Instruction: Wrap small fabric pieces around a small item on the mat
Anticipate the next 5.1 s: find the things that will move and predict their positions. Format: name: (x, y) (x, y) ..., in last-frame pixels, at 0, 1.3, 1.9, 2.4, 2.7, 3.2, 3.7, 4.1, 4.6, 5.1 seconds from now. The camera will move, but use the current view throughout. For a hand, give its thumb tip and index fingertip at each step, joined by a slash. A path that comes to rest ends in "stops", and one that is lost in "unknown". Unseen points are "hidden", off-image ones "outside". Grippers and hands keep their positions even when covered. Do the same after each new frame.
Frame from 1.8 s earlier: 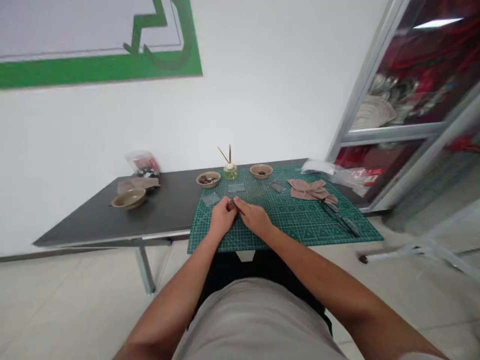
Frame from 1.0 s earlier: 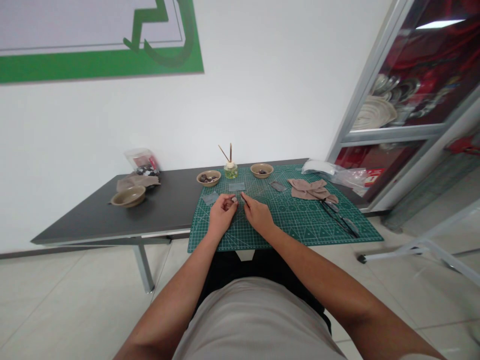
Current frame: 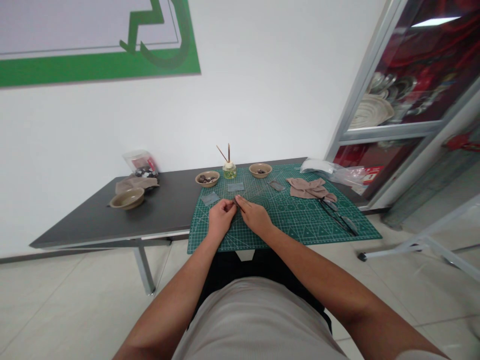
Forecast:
left hand: (235, 205)/(234, 209) (236, 204)/(235, 206) (235, 203)/(231, 202) (235, 206)/(231, 208) (236, 206)/(233, 208) (235, 203)/(231, 197) (234, 206)/(236, 199) (236, 204)/(236, 202) (236, 205)/(237, 198) (236, 208)/(239, 203)

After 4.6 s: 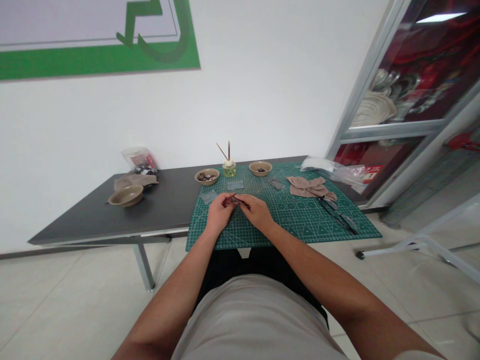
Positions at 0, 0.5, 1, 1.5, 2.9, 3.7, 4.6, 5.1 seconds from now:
small grey sandpaper-like sheet: (239, 201) (243, 201) (244, 202) (245, 203) (245, 203) (252, 198) (246, 201) (245, 202)
right hand: (241, 203)/(233, 198) (239, 202)/(236, 201) (240, 203)/(236, 202) (240, 202)/(236, 201) (239, 205)/(237, 203) (245, 200)/(246, 198) (240, 204)/(239, 203) (240, 204)/(239, 204)

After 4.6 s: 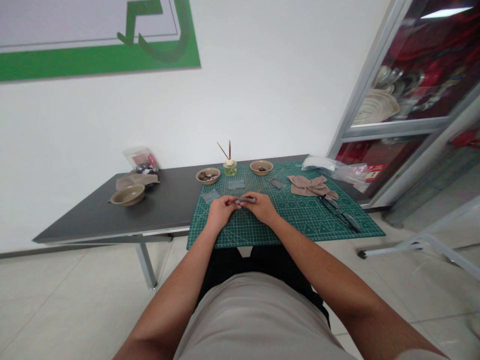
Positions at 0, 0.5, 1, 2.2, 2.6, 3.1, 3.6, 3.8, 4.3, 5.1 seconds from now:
small dark button: (236, 202) (235, 203) (236, 204) (235, 203) (235, 201) (234, 198) (235, 202) (235, 201) (235, 202) (231, 194)
left hand: (239, 206)/(239, 202) (238, 206)/(239, 203) (239, 207)/(238, 203) (237, 207)/(238, 204) (236, 205)/(236, 199) (236, 199)/(237, 198) (238, 201)/(240, 203) (238, 200)/(240, 202) (238, 201)/(238, 201) (235, 199)/(233, 192)
right hand: (241, 203)/(239, 201) (240, 203)/(240, 203) (241, 203)/(240, 203) (240, 204)/(238, 205) (242, 202)/(242, 203) (245, 199)/(241, 198) (240, 204)/(238, 204) (241, 205)/(237, 204) (240, 205)/(237, 203) (245, 197)/(250, 188)

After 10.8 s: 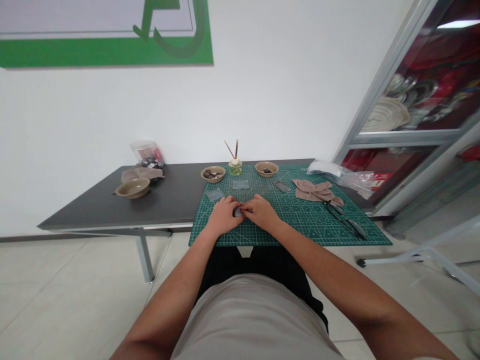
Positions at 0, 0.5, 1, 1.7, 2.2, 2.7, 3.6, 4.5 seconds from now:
small grey sandpaper-like sheet: (239, 212) (241, 211) (241, 212) (241, 211) (239, 211) (241, 211) (246, 208) (254, 196)
small dark button: (240, 208) (245, 208) (244, 209) (244, 207) (242, 209) (244, 207) (238, 206) (230, 198)
left hand: (243, 215)/(243, 208) (241, 211)/(242, 206) (240, 212)/(242, 207) (239, 212)/(242, 206) (239, 212)/(242, 206) (239, 212)/(242, 207) (238, 206)/(240, 204) (229, 203)/(232, 198)
right hand: (243, 211)/(240, 214) (246, 211)/(243, 214) (244, 210)/(242, 214) (245, 208)/(242, 212) (242, 211)/(239, 213) (244, 209)/(242, 211) (241, 214)/(245, 204) (252, 201)/(253, 198)

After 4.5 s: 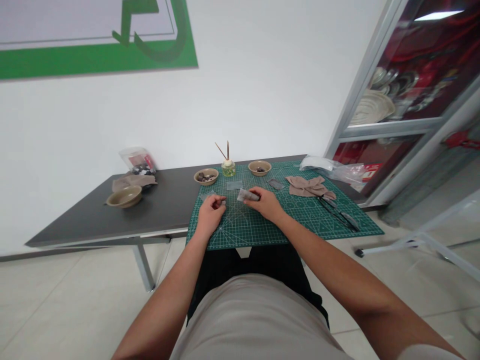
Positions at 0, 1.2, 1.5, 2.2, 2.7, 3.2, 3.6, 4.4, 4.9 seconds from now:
small grey sandpaper-like sheet: (247, 196) (234, 200) (234, 200) (236, 200) (233, 201) (234, 201) (242, 196) (237, 200) (235, 200)
small dark button: (223, 200) (230, 203) (231, 202) (232, 201) (232, 200) (232, 199) (232, 198) (234, 202) (234, 202)
left hand: (223, 205)/(226, 200) (236, 203)/(235, 203) (234, 204)/(234, 206) (235, 202)/(234, 202) (234, 204)/(232, 206) (234, 203)/(232, 205) (235, 200)/(231, 196) (236, 203)/(236, 203) (235, 204)/(234, 205)
right hand: (246, 201)/(247, 199) (240, 205)/(231, 196) (239, 207)/(230, 197) (240, 205)/(232, 195) (239, 207)/(231, 196) (239, 207)/(232, 195) (244, 200)/(239, 191) (241, 204)/(233, 195) (239, 207)/(230, 197)

